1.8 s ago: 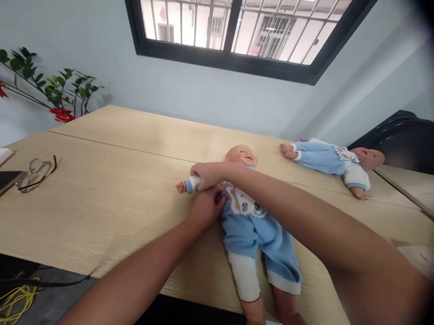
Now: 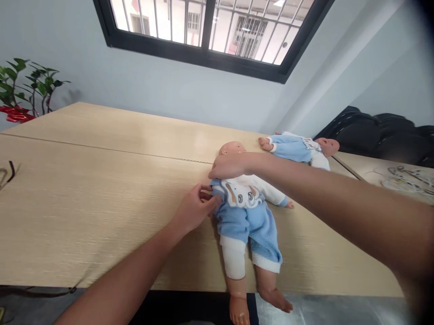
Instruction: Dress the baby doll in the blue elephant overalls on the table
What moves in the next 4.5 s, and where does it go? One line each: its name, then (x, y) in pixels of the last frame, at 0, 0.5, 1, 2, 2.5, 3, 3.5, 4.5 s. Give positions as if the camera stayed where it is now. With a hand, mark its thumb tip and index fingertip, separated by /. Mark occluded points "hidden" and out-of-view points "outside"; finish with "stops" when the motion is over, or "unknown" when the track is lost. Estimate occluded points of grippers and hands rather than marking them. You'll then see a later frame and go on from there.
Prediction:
baby doll in white top: (243, 200) (241, 198) (241, 193) (239, 191) (240, 192) (240, 191) (237, 192) (232, 194)
blue elephant overalls: (247, 218) (245, 212) (243, 210) (240, 204) (241, 206) (241, 206) (237, 209) (231, 218)
left hand: (222, 194)/(213, 192) (218, 198)/(209, 197) (195, 178)/(189, 189) (187, 170)/(187, 181) (187, 171)/(187, 181) (187, 172)/(184, 183) (184, 171)/(181, 183) (194, 175)/(184, 174)
right hand: (211, 179)/(220, 180) (211, 168)/(217, 168) unknown

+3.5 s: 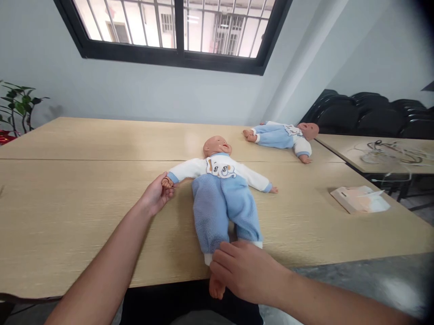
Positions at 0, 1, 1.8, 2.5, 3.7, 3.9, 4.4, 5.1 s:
baby doll in white top: (221, 184) (219, 187) (225, 185) (229, 179) (221, 180) (222, 181) (224, 182) (238, 173)
blue elephant overalls: (224, 200) (220, 209) (218, 211) (225, 204) (219, 206) (220, 206) (218, 214) (211, 205)
left hand: (168, 171)/(166, 183) (179, 174)/(171, 174) (240, 185)/(230, 183) (229, 156)/(230, 160) (227, 171)/(227, 162) (233, 171)/(230, 163) (239, 183)/(243, 179) (231, 148)/(230, 141)
right hand: (214, 274)/(223, 274) (263, 190)/(262, 178) (272, 178)/(267, 174) (248, 151)/(251, 138) (239, 157)/(232, 161) (243, 156)/(234, 160) (241, 158)/(238, 164) (233, 167)/(231, 166)

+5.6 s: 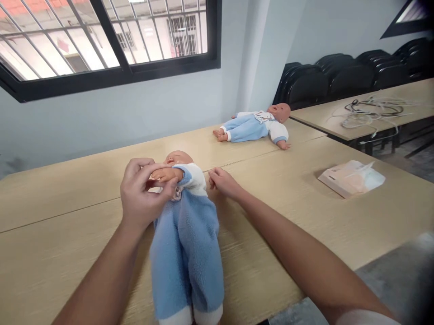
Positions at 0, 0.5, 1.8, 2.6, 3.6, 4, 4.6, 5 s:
baby doll in white top: (186, 204) (185, 207) (191, 211) (182, 211) (177, 213) (186, 197) (184, 200) (185, 202)
blue elephant overalls: (186, 235) (187, 235) (196, 230) (190, 216) stops
left hand: (172, 176)/(169, 167) (167, 175)/(165, 168) (192, 261)/(184, 224) (168, 280)/(155, 249) (152, 281)/(153, 256) (146, 206)/(147, 196) (161, 204)/(163, 189) (156, 203)/(162, 195)
right hand: (208, 174)/(207, 183) (213, 203)/(216, 201) (226, 201)/(217, 187) (217, 287)/(206, 270) (221, 257)/(212, 224) (208, 184)/(201, 174) (200, 184)/(198, 179) (206, 191)/(207, 192)

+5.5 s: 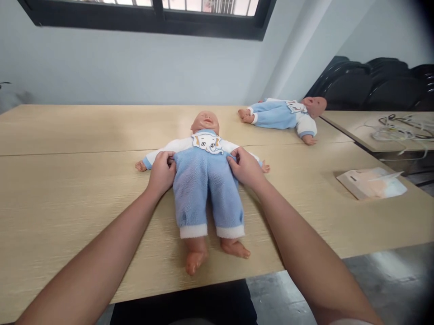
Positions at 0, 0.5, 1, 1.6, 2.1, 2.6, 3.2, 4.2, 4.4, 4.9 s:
left hand: (172, 162)/(176, 156) (180, 160)/(181, 161) (178, 165)/(180, 172) (181, 167)/(180, 167) (183, 161)/(185, 160) unknown
right hand: (228, 157)/(232, 158) (234, 170)/(231, 170) (230, 163)/(240, 181) (226, 164)/(238, 184) (215, 172)/(232, 190) (217, 170)/(235, 186) (207, 187)/(210, 193) (238, 162)/(234, 151) stops

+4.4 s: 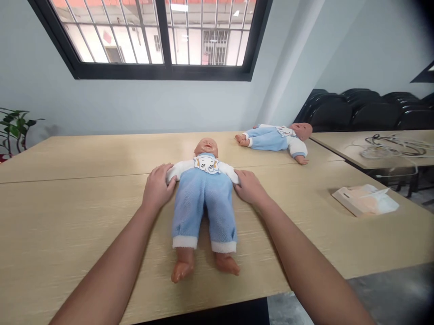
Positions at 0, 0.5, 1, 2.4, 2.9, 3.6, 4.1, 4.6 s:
baby doll in white top: (205, 181) (214, 184) (197, 173) (77, 141) (112, 140) stops
blue elephant overalls: (204, 195) (216, 198) (200, 185) (88, 150) (91, 151) stops
left hand: (176, 178)/(175, 166) (238, 221)/(244, 209) (223, 191)/(224, 185) (106, 138)/(105, 138) (130, 142)/(129, 136) (200, 188)/(202, 181) (200, 191)/(202, 186) (203, 187)/(204, 188)
right hand: (237, 183)/(234, 170) (237, 180)/(233, 171) (246, 171)/(240, 169) unknown

